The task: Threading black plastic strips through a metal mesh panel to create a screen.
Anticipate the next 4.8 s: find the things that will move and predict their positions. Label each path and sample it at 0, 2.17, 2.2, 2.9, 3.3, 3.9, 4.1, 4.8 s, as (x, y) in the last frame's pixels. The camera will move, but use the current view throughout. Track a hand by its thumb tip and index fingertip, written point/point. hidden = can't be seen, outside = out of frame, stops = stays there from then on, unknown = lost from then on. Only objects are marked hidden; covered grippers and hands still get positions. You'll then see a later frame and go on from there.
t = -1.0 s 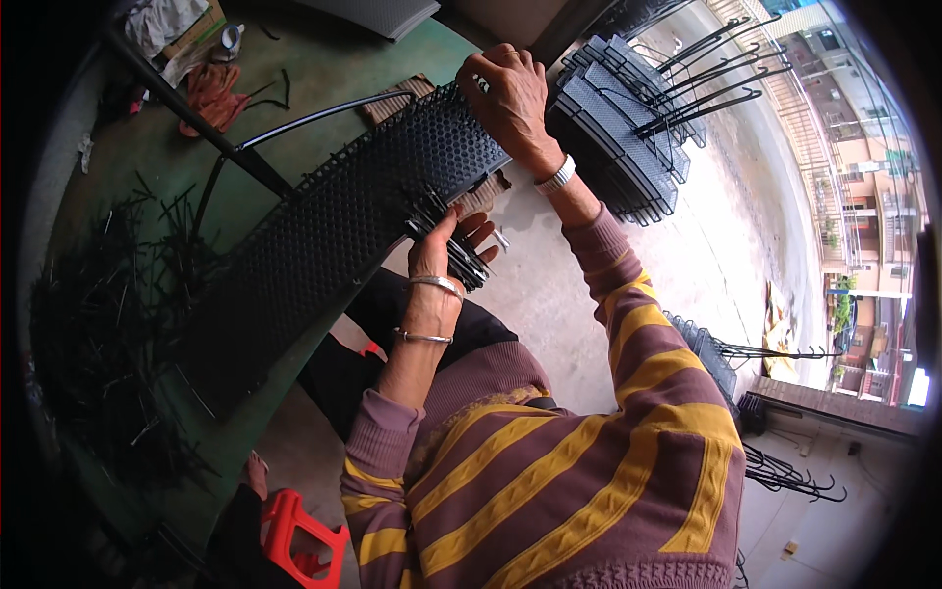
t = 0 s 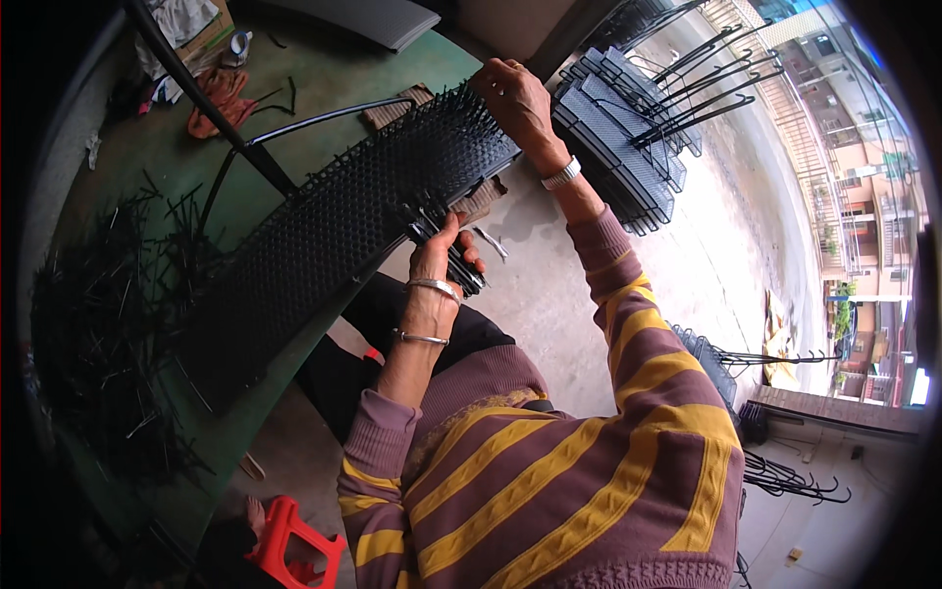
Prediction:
black plastic strip: hidden (466, 201) (466, 202) (491, 96) (487, 97) (478, 95) hidden hidden
right hand: (476, 84)/(477, 82) (457, 177)/(454, 178) (458, 177)/(456, 178) (506, 83)/(505, 79) (499, 83)/(500, 82) (486, 86)/(484, 87) (479, 82)/(477, 80) (474, 82)/(473, 80)

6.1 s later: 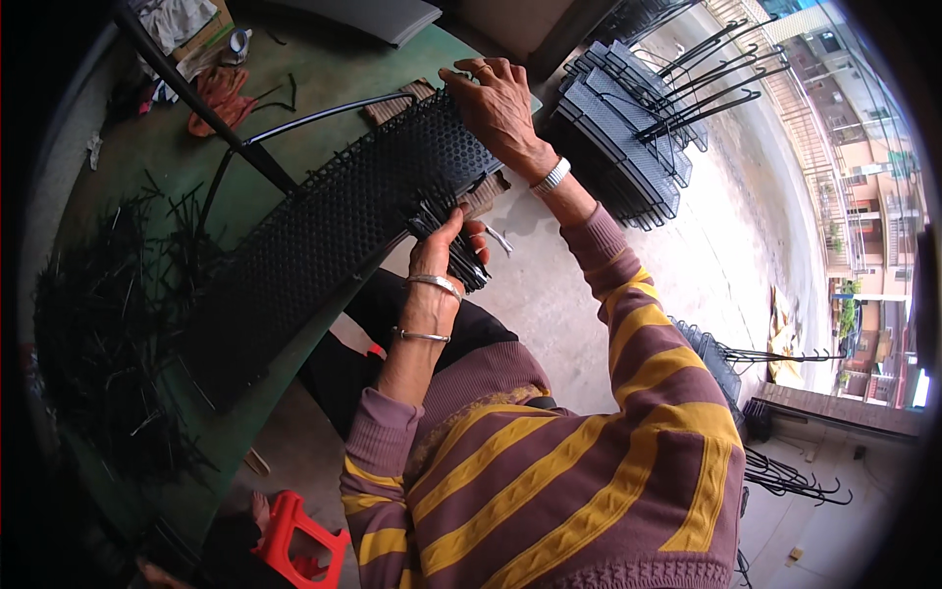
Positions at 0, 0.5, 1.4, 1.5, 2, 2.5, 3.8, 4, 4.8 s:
bundle of black plastic strips: (449, 236) (443, 229) (425, 234) (437, 234) (440, 240) (443, 234) (435, 238) (434, 235) (446, 238)
black plastic strip: hidden hidden (493, 149) (512, 110) (488, 93) (480, 88) hidden hidden hidden
left hand: (457, 206)/(465, 210) (458, 201)/(469, 206) (432, 199)/(441, 199) (449, 199)/(458, 202) (452, 204)/(462, 212) (457, 204)/(465, 212) (456, 203)/(457, 208) (457, 204)/(458, 207) (448, 199)/(462, 199)
right hand: (457, 91)/(445, 76) (466, 127)/(460, 109) (519, 116)/(514, 118) (528, 96)/(523, 94) (499, 78)/(497, 74) (493, 75)/(490, 74) (481, 94)/(484, 86) (467, 122)/(462, 116) (487, 78)/(484, 77)

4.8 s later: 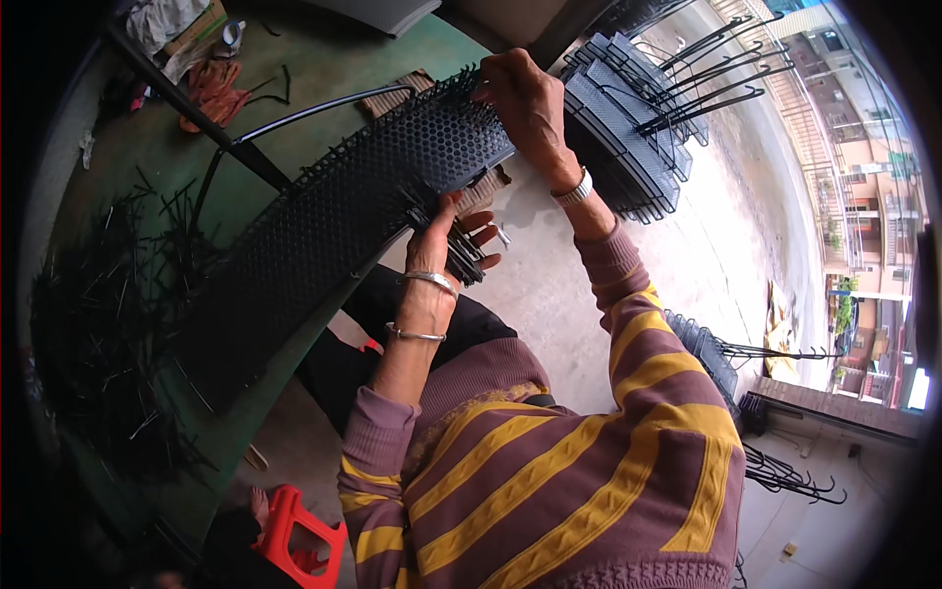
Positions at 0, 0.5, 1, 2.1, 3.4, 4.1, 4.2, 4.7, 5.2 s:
bundle of black plastic strips: (445, 234) (442, 243) (439, 237) (434, 224) (433, 239) (428, 237) (429, 237) (425, 222) (429, 220)
black plastic strip: hidden hidden hidden (465, 200) (478, 93) hidden hidden hidden hidden
black plastic strip: hidden hidden hidden hidden hidden hidden (444, 178) (473, 189) (486, 181)
left hand: (448, 195)/(462, 194) (443, 207)/(451, 210) (446, 202)/(458, 207) (459, 198)/(468, 207) (451, 206)/(455, 214) (448, 202)/(456, 209) (451, 201)/(456, 205) (454, 200)/(463, 203) (452, 192)/(462, 196)
right hand: (489, 70)/(487, 69) (480, 68)/(476, 66) (448, 81)/(443, 77) (462, 176)/(463, 179) (490, 78)/(489, 77) (472, 105)/(472, 89) (455, 166)/(452, 162) (477, 155)/(475, 173) (502, 128)/(492, 141)

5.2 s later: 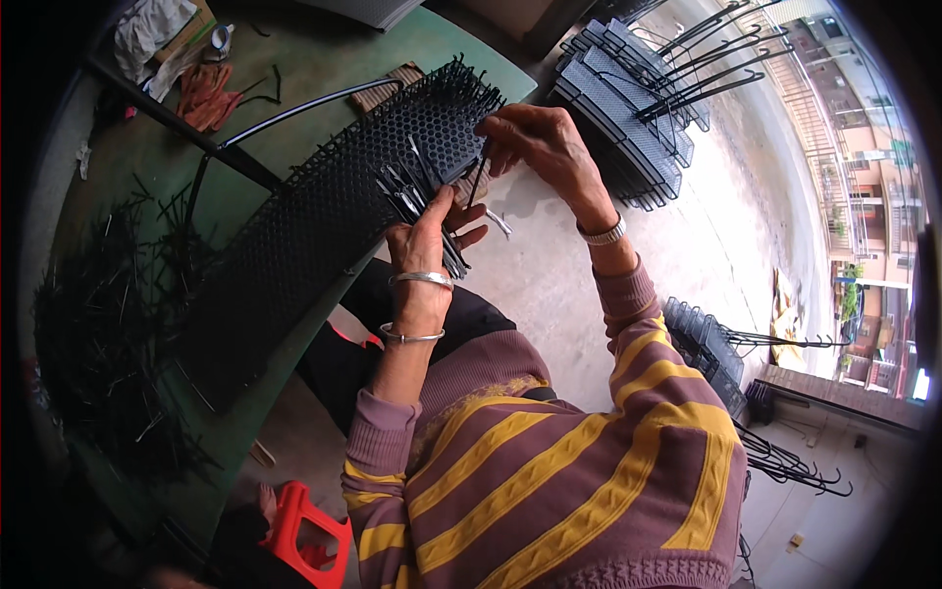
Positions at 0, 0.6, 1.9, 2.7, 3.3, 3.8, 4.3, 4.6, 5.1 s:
bundle of black plastic strips: (422, 214) (431, 221) (426, 234) (433, 229) (439, 238) (437, 240) (433, 244) (438, 239) (437, 237)
black plastic strip: hidden hidden hidden (450, 180) (507, 89) (500, 90) (491, 86) stops
left hand: (445, 185)/(456, 188) (462, 201)/(472, 219) (434, 204)/(445, 206) (461, 199)/(468, 204) (443, 203)/(452, 204) (441, 205)/(452, 203) (440, 206)/(449, 211) (450, 204)/(458, 208) (449, 202)/(456, 210)
right hand: (493, 118)/(484, 132) (476, 139)/(470, 152) (474, 90)/(465, 79) (457, 160)/(454, 162) (529, 77)/(528, 79) (519, 79)/(518, 80) (516, 77)/(507, 78) (505, 78)/(497, 75) (496, 82)/(491, 79)

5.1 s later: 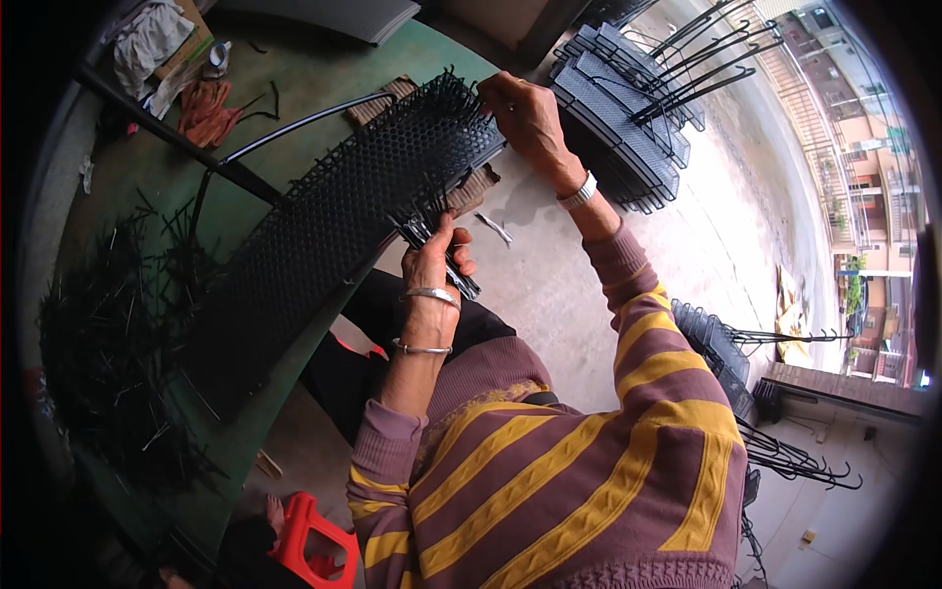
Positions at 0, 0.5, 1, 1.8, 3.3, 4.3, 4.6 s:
black plastic strip: hidden hidden (455, 193) (498, 110) hidden hidden hidden
black plastic strip: hidden hidden hidden hidden (484, 193) (506, 113) (504, 115)
left hand: (444, 212)/(451, 219) (450, 206)/(457, 211) (463, 208)/(466, 213) (438, 207)/(450, 208) (466, 202)/(473, 208) (438, 215)/(448, 217) (440, 212)/(447, 217)
right hand: (485, 91)/(480, 88) (475, 105)/(472, 89) (462, 178)/(461, 181) (516, 100)/(513, 97) (505, 157)/(496, 158) (530, 99)/(521, 98) (528, 105)/(514, 101)

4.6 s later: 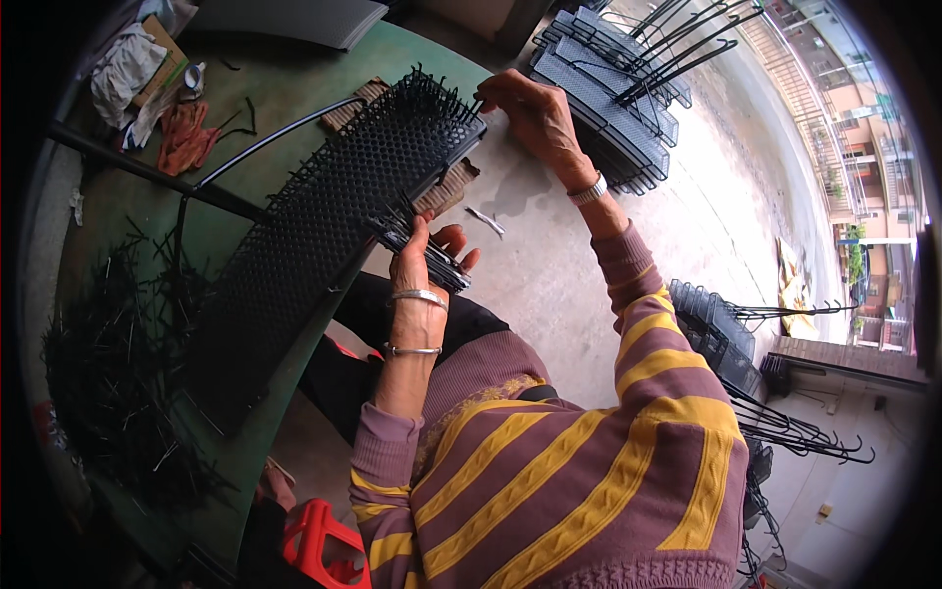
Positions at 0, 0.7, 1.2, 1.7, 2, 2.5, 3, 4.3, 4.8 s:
bundle of black plastic strips: (421, 250) (416, 246) (409, 238) (405, 240) (412, 246) (417, 249) (407, 251) (390, 244) (393, 235)
black plastic strip: hidden hidden (426, 200) (418, 191) (416, 87) hidden hidden hidden hidden
black plastic strip: hidden hidden hidden hidden hidden hidden hidden (405, 205) (413, 183)
left hand: (420, 211)/(429, 216) (423, 205)/(435, 209) (429, 209)/(441, 213) (422, 205)/(432, 207) (410, 206)/(420, 205) (412, 216)/(423, 212) (403, 214)/(415, 214) (411, 217)/(422, 219) (380, 197)/(397, 199)
right hand: (500, 95)/(485, 92) (471, 133)/(473, 120) (429, 177)/(426, 182) (422, 168)/(422, 171) (430, 75)/(430, 73) (417, 69)/(416, 68) (399, 80)/(395, 80) (405, 186)/(407, 186) (413, 137)/(418, 140)

